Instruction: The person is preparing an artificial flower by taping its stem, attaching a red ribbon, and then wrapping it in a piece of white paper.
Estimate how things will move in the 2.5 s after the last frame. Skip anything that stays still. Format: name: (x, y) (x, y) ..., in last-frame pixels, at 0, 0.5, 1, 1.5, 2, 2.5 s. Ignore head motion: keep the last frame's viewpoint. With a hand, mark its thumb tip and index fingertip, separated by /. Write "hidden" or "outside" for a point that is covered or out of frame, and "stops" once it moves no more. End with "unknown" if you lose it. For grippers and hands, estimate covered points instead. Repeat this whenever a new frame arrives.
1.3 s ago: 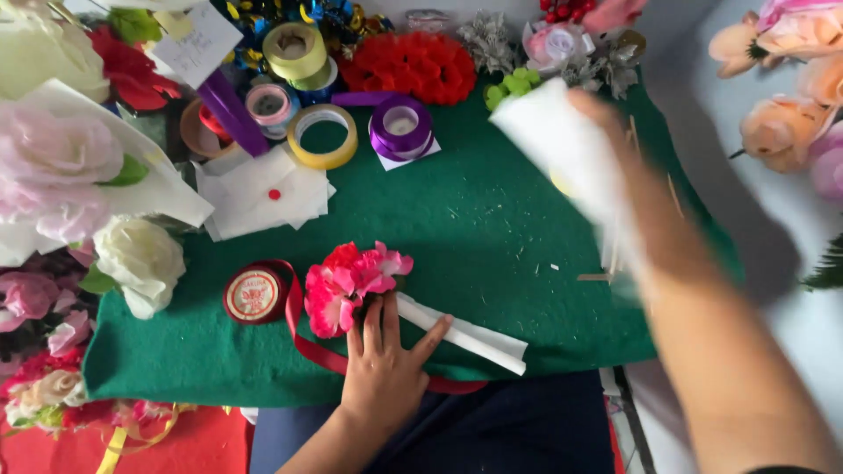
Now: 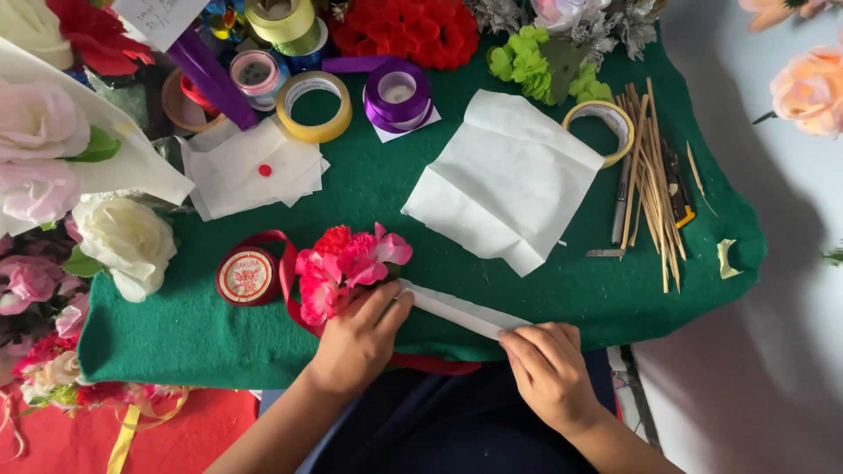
pink artificial flower with white-wrapped stem: (398, 290) (396, 290) (395, 289) (400, 278) (435, 195) (431, 196)
left hand: (389, 308)/(412, 295) (398, 294)/(403, 297) (402, 292)/(404, 296) (412, 282)/(411, 288) (449, 292)/(456, 275) (450, 235)/(469, 218)
right hand: (507, 336)/(503, 336) (479, 339)/(485, 329) (471, 331)/(475, 325) (477, 317)/(482, 319) (529, 270)/(523, 268) (505, 278)/(499, 284)

